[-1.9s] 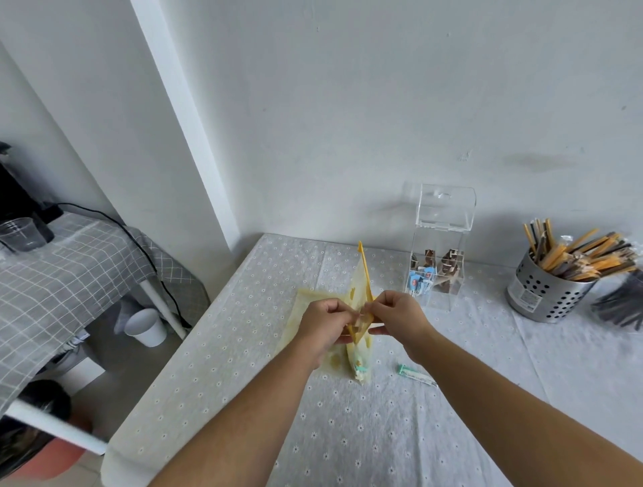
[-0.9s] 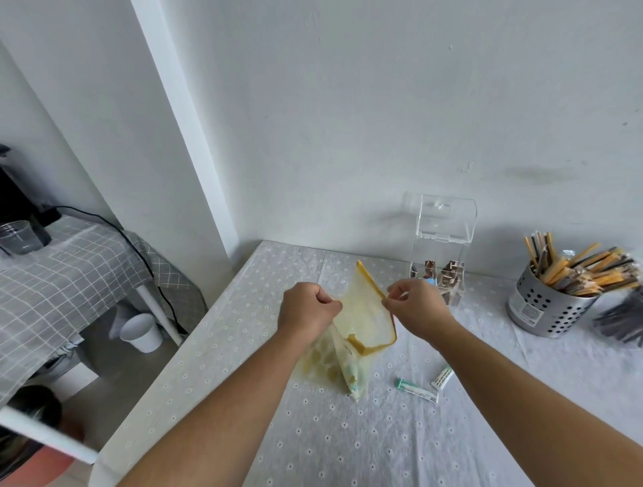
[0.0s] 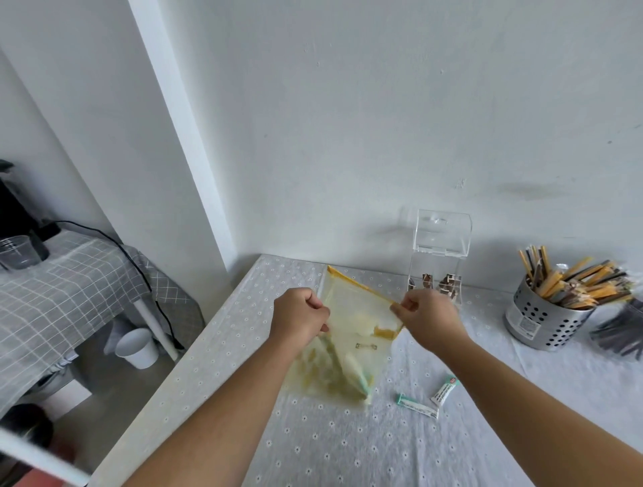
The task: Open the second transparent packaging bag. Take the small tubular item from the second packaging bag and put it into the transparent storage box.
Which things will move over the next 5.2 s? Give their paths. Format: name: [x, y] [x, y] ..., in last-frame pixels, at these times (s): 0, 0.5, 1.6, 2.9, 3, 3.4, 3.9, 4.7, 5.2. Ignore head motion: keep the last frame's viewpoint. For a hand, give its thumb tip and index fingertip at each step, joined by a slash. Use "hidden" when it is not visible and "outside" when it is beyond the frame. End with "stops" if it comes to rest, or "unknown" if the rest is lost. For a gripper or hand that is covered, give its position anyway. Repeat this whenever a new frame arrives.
translucent zip bag with yellow seal: [358, 334] [360, 335] [364, 331] [374, 339] [374, 340] [366, 336] [362, 331] [363, 318] [368, 319]
bunch of green and white sachets: hidden hidden hidden [363, 365] [362, 369] [359, 353] [387, 309] [442, 307] [436, 321]
left hand: [320, 311]/[320, 313] [321, 321]/[318, 295] [336, 344]/[354, 293] [349, 355]/[361, 302] [349, 356]/[363, 304] [336, 348]/[350, 298] [334, 331]/[344, 286] [334, 318]/[345, 276] [343, 315]/[350, 278]
right hand: [394, 305]/[405, 319] [383, 305]/[389, 313] [372, 313]/[368, 306] [370, 369]/[359, 358] [367, 367]/[360, 364] [363, 342]/[360, 348] [391, 294]/[395, 296] [439, 298]/[439, 293] [431, 284]/[427, 279]

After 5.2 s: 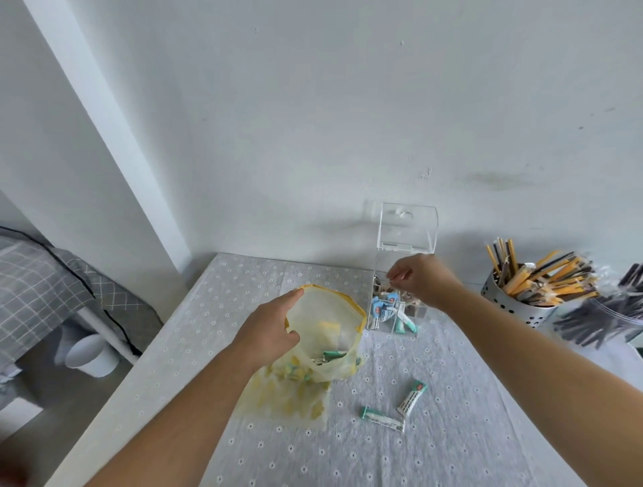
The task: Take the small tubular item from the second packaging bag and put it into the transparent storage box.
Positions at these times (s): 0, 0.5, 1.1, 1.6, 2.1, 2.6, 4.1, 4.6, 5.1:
translucent zip bag with yellow seal: [325, 332] [337, 342] [322, 360] [320, 356] [320, 354] [321, 352] [325, 333] [341, 333] [328, 350]
bunch of green and white sachets: hidden hidden hidden [312, 374] [321, 362] [328, 352] [402, 319] stops
left hand: [296, 330]/[304, 284] [307, 378]/[313, 305] [297, 388]/[303, 319] [292, 378]/[297, 313] [288, 371]/[296, 307] [291, 367]/[298, 304] [299, 341]/[306, 287] [317, 346]/[320, 285] [302, 377]/[308, 310]
right hand: [395, 285]/[391, 279] [328, 356]/[314, 338] [322, 374]/[317, 362] [306, 361]/[306, 355] [313, 339]/[314, 336] [325, 335]/[318, 326] [411, 277]/[402, 274] [346, 314]/[338, 306] [314, 377]/[313, 361]

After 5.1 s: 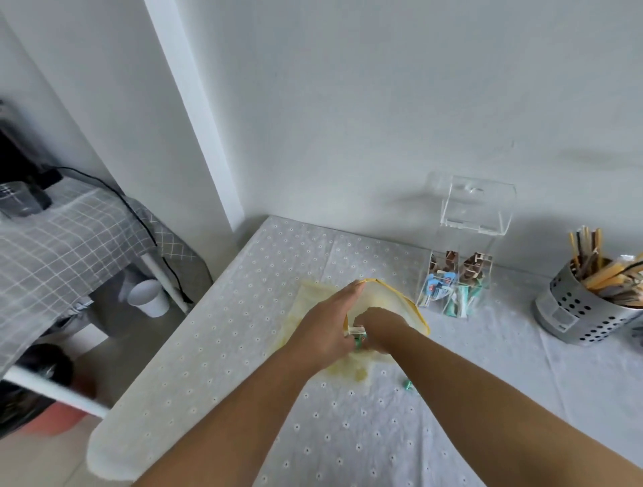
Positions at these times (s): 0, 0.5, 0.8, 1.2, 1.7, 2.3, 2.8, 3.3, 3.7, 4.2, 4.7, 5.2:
translucent zip bag with yellow seal: [382, 315] [370, 316] [372, 314] [366, 316] [367, 310] [380, 297] [381, 300] [378, 303] [392, 302] [383, 320] [374, 320] [367, 320]
bunch of green and white sachets: hidden [360, 332] [357, 324] [358, 324] [432, 262] [467, 271] [466, 285] [458, 298] hidden hidden hidden hidden
left hand: [355, 336]/[366, 276] [343, 337]/[352, 278] [346, 332]/[354, 274] [340, 328]/[348, 273] [339, 315]/[347, 263] [354, 302]/[365, 251] [357, 304]/[367, 255] [355, 309]/[365, 259] [367, 312]/[375, 258] [352, 342]/[365, 282] [350, 341]/[356, 283] [339, 336]/[348, 280]
right hand: [358, 344]/[357, 329] [362, 321]/[356, 320] [366, 311]/[353, 313] [363, 306]/[356, 310] [448, 253]/[444, 249] [477, 255]/[469, 258] [478, 267]/[467, 267] [475, 263]/[463, 258] [416, 284]/[407, 276] [370, 343]/[364, 317] [356, 333]/[355, 325] [348, 328]/[344, 324]

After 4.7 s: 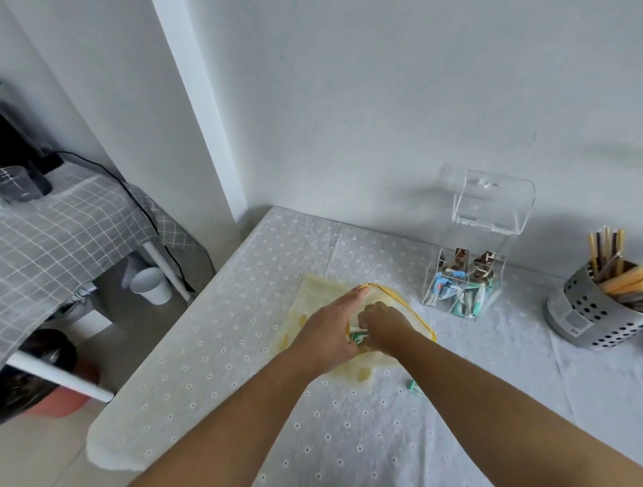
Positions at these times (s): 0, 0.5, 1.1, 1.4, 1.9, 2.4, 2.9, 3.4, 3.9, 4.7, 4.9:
translucent zip bag with yellow seal: [387, 322] [379, 322] [377, 319] [382, 312] [390, 304] [392, 305] [394, 306] [396, 305] [410, 317] [395, 325] [393, 324]
bunch of green and white sachets: [359, 336] [352, 330] [380, 311] [458, 268] [493, 283] [488, 286] [485, 294] [486, 303] hidden hidden hidden
bunch of green and white sachets: hidden [379, 341] [375, 342] [380, 334] [394, 328] [394, 326] [396, 328] [396, 328] [400, 340] [378, 339] [377, 331]
left hand: [360, 344]/[369, 283] [348, 338]/[361, 279] [348, 329]/[357, 272] [357, 316]/[364, 262] [366, 307]/[375, 253] [369, 306]/[377, 254] [369, 309]/[378, 257] [373, 310]/[384, 257] [384, 341]/[394, 276] [366, 346]/[375, 286] [365, 343]/[373, 284]
right hand: [365, 332]/[364, 323] [357, 327]/[353, 323] [389, 302]/[386, 298] [470, 259]/[472, 257] [492, 261]/[493, 267] [489, 264]/[492, 265] [486, 282]/[485, 278] [481, 270]/[475, 263] [394, 318]/[384, 309] [386, 334]/[374, 329] [383, 327]/[376, 325]

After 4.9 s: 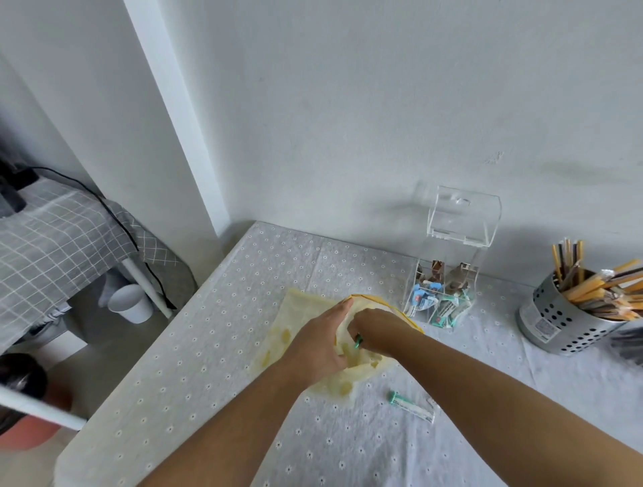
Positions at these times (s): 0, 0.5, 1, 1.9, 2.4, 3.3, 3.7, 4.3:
translucent zip bag with yellow seal: [374, 335] [369, 328] [384, 327] [396, 313] stops
bunch of green and white sachets: [359, 342] [374, 330] [446, 267] [470, 281] [462, 288] [464, 284] [459, 291] [458, 305]
left hand: [346, 355]/[354, 295] [343, 339]/[352, 275] [349, 334]/[358, 270] [356, 325]/[369, 267] stops
right hand: [365, 337]/[358, 336] [363, 321]/[366, 312] [450, 258]/[460, 261] [466, 281]/[471, 277] [457, 288]/[458, 282] [466, 271]/[473, 274] [453, 288]/[457, 284] [461, 293]/[459, 289]

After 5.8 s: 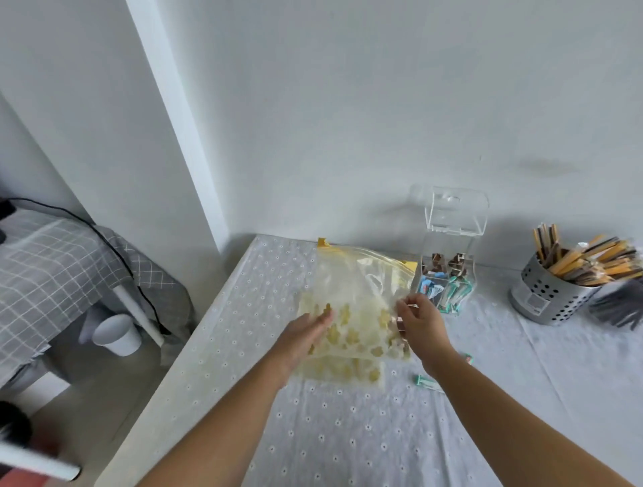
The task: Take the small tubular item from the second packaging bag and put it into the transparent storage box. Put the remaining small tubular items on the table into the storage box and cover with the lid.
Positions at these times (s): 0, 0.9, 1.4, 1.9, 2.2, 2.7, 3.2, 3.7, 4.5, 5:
translucent zip bag with yellow seal: [362, 303] [325, 342] [328, 349] [316, 344] stops
green and white stick sachet: [428, 383] [428, 383] [428, 383] [428, 383] [428, 383] [424, 396] [443, 293] [449, 274] [451, 286] [450, 293]
green and white stick sachet: [466, 359] [466, 359] [466, 359] [466, 359] [466, 359] [469, 394] [493, 290] [463, 276] [464, 283] [459, 289]
left hand: [334, 307]/[334, 319] [317, 334]/[318, 316] [318, 352]/[312, 322] [322, 354]/[317, 326] [377, 375]/[377, 343] [407, 391]/[409, 391] [437, 291]/[438, 290] [446, 270]/[447, 269] [442, 285]/[442, 277] [431, 284]/[434, 283]
right hand: [400, 301]/[397, 307] [345, 322]/[339, 313] [333, 354]/[339, 327] [378, 351]/[378, 332] [444, 366]/[423, 342] [470, 396]/[473, 392] [489, 291]/[489, 287] [460, 278]/[457, 275] [459, 287]/[450, 277] [456, 272]/[452, 273]

